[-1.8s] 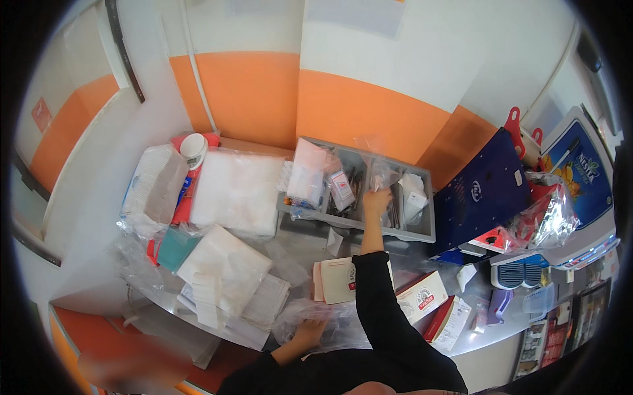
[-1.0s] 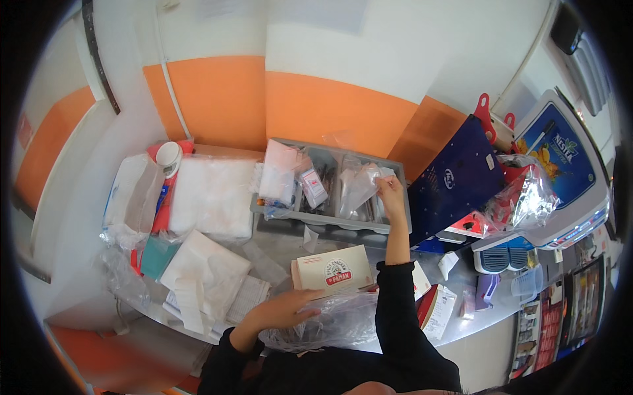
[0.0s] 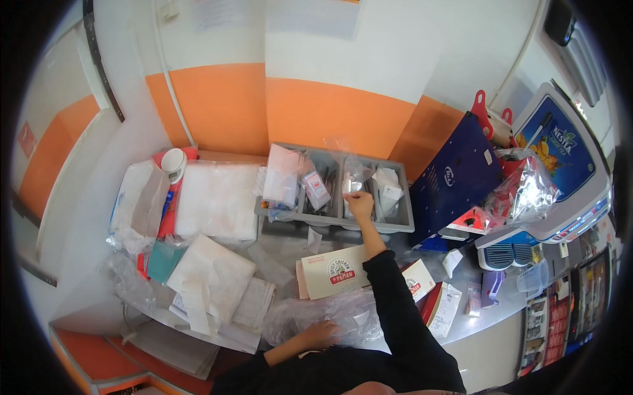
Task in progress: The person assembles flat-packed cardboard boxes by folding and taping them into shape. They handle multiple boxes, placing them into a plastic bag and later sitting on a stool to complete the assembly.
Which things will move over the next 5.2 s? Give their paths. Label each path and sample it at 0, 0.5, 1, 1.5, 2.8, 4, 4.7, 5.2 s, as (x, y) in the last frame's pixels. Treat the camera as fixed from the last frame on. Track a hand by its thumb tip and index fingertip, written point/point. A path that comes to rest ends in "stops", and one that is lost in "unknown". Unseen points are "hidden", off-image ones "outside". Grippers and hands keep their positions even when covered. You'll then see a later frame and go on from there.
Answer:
large clear plastic bag: (324, 318) (330, 319) (326, 332) (332, 328) (345, 333) (336, 340) (340, 323) (319, 334)
cream and red food box: (336, 272) (336, 272) (336, 272) (332, 263) (310, 328) (300, 316) stops
cream and red food box: (301, 279) (301, 279) (301, 279) (301, 279) (321, 271) (327, 275) (372, 292) (356, 328)
small clear plastic packet: (354, 180) (362, 191) (352, 188) stops
left hand: (337, 341)/(338, 331) (333, 329)/(333, 323) (303, 339)/(299, 320) (289, 333)/(285, 318) (331, 361)/(319, 336) (328, 363)/(323, 354) (379, 337)/(371, 312) (374, 347)/(373, 324)
right hand: (341, 194)/(349, 197) (377, 194)/(380, 198) (350, 323)/(343, 301) (351, 284)/(329, 241) (342, 290)/(324, 250) (351, 301)/(349, 256) (380, 310)/(390, 263) (361, 344)/(374, 307)

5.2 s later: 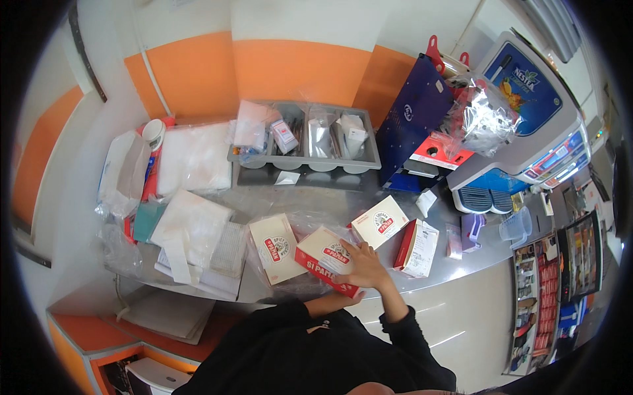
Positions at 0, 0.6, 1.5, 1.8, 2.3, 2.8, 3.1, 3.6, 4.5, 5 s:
large clear plastic bag: (300, 276) (308, 259) (309, 251) (323, 255) (323, 255) (323, 255) (321, 242) (301, 258) (305, 261) (308, 265)
cream and red food box: (330, 259) (321, 250) (315, 237) hidden hidden hidden hidden hidden hidden hidden
cream and red food box: (379, 222) (379, 222) (368, 254) (325, 237) stops
red and cream box with receipt: (417, 248) (417, 248) (417, 248) (417, 248) (420, 249) (419, 251) (315, 283) (275, 240) (280, 250) (280, 250)
left hand: (357, 293)/(354, 268) (329, 218)/(329, 214) (324, 272)/(307, 240) (306, 280)/(281, 241) (321, 273)/(303, 234) (291, 272)/(279, 247) (261, 257)/(259, 241) (238, 263)/(240, 244) (270, 288)/(253, 267) (276, 287)/(258, 266)
right hand: (338, 279)/(349, 242) (336, 254)/(353, 228) (354, 269)/(375, 216) (302, 250)/(325, 212) (406, 250)/(441, 244) (404, 264)/(437, 238) (320, 307)/(334, 243) (258, 256)/(290, 217) (353, 254)/(355, 246) (357, 241)/(354, 242)

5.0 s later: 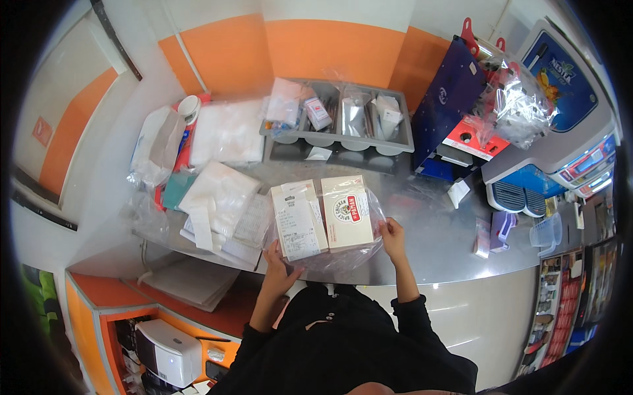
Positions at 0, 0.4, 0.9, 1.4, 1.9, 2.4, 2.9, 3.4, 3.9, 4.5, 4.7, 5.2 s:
large clear plastic bag: (326, 242) (328, 241) (325, 248) (321, 239) (315, 235) (301, 239) (306, 230) (293, 238) (316, 228) (321, 227) (307, 233) (313, 224)
red and cream box with receipt: (299, 219) (299, 219) (299, 219) (299, 219) (299, 219) (299, 219) (299, 219) (299, 219) (299, 219) (299, 219) (299, 219) (297, 234)
left hand: (293, 262)/(276, 239) (279, 271)/(273, 246) (287, 263)/(279, 259) (263, 259)/(258, 263) (243, 225)/(255, 208) (239, 224)/(244, 217) (242, 214)/(236, 194) (224, 224)/(225, 193) (214, 224)/(215, 179) (272, 219)/(234, 160) (310, 239)/(298, 207) (304, 213)/(304, 214)
right hand: (380, 223)/(377, 223) (388, 247)/(392, 235) (386, 259)/(369, 248) (399, 238)/(389, 242) (388, 203)/(373, 197) (325, 229)/(324, 218) (283, 247)/(284, 239) (280, 246)/(276, 231) (429, 190)/(428, 181) (312, 163)/(307, 182) (274, 191)/(275, 196) (334, 222)/(328, 198)

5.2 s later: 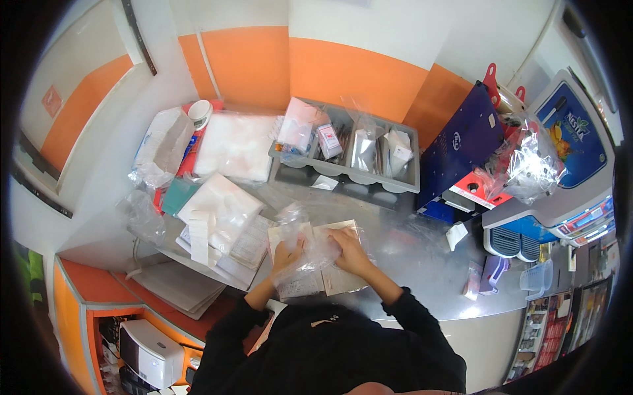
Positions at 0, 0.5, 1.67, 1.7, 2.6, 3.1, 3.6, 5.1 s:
large clear plastic bag: (313, 255) (320, 259) (345, 242) (345, 242) (349, 246) (350, 244) (354, 237) (345, 243)
cream and red food box: (341, 257) (347, 248) (345, 214) (348, 214) (347, 215) (357, 216) stops
red and cream box with receipt: (295, 261) (296, 258) (356, 264) (351, 265) (354, 260) (348, 267) stops
left hand: (304, 241)/(304, 241) (332, 250)/(333, 238) (356, 240)/(347, 224) (356, 241)/(347, 226) (350, 244)/(351, 240) (349, 240)/(348, 233) (358, 232)/(347, 218) (341, 227)/(340, 223)
right hand: (333, 255)/(330, 231) (302, 265)/(295, 256) (373, 281)/(369, 277) (378, 261)/(373, 257) (385, 174)/(390, 171) (394, 168)/(398, 167) (347, 248)/(350, 249) (351, 230)/(348, 227)

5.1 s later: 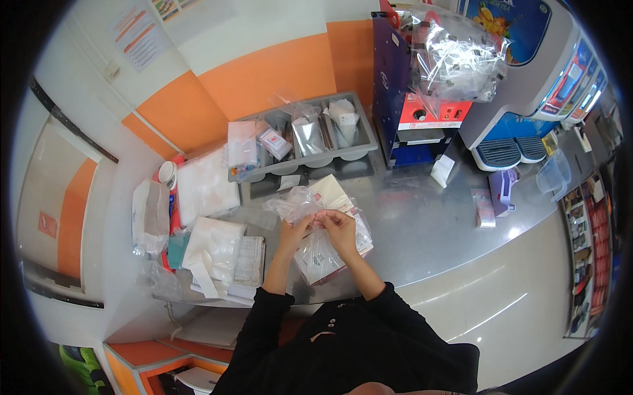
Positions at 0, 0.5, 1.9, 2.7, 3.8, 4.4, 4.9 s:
large clear plastic bag: (321, 229) (322, 230) (314, 230) (317, 230) (237, 261) hidden outside
red and cream box with receipt: (331, 252) (331, 252) (331, 252) (331, 252) (249, 291) outside outside
left hand: (311, 215)/(310, 212) (310, 219)/(310, 212) (307, 221)/(304, 217) (308, 228)/(302, 216) outside outside outside
right hand: (321, 214)/(318, 212) (322, 215)/(320, 213) (316, 216)/(315, 217) (321, 219)/(322, 217) (210, 246)/(212, 228) unknown

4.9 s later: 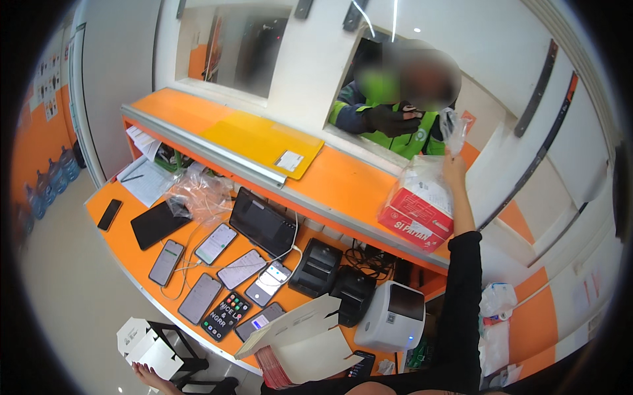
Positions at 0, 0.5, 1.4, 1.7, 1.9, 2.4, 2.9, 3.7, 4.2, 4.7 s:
stack of flat unfolded cardboard boxes: (300, 346) (300, 346) (300, 346) (295, 346) (293, 331) (299, 312) (276, 322) (291, 332) (301, 338) (301, 338)
left hand: (137, 367)/(131, 362) (149, 384)/(141, 380) outside outside outside outside outside outside outside outside
right hand: (444, 149)/(447, 156) (463, 181)/(472, 168) outside (277, 389)/(291, 366) (260, 369)/(280, 340) (266, 338)/(266, 322) (237, 376)/(233, 359) outside outside outside

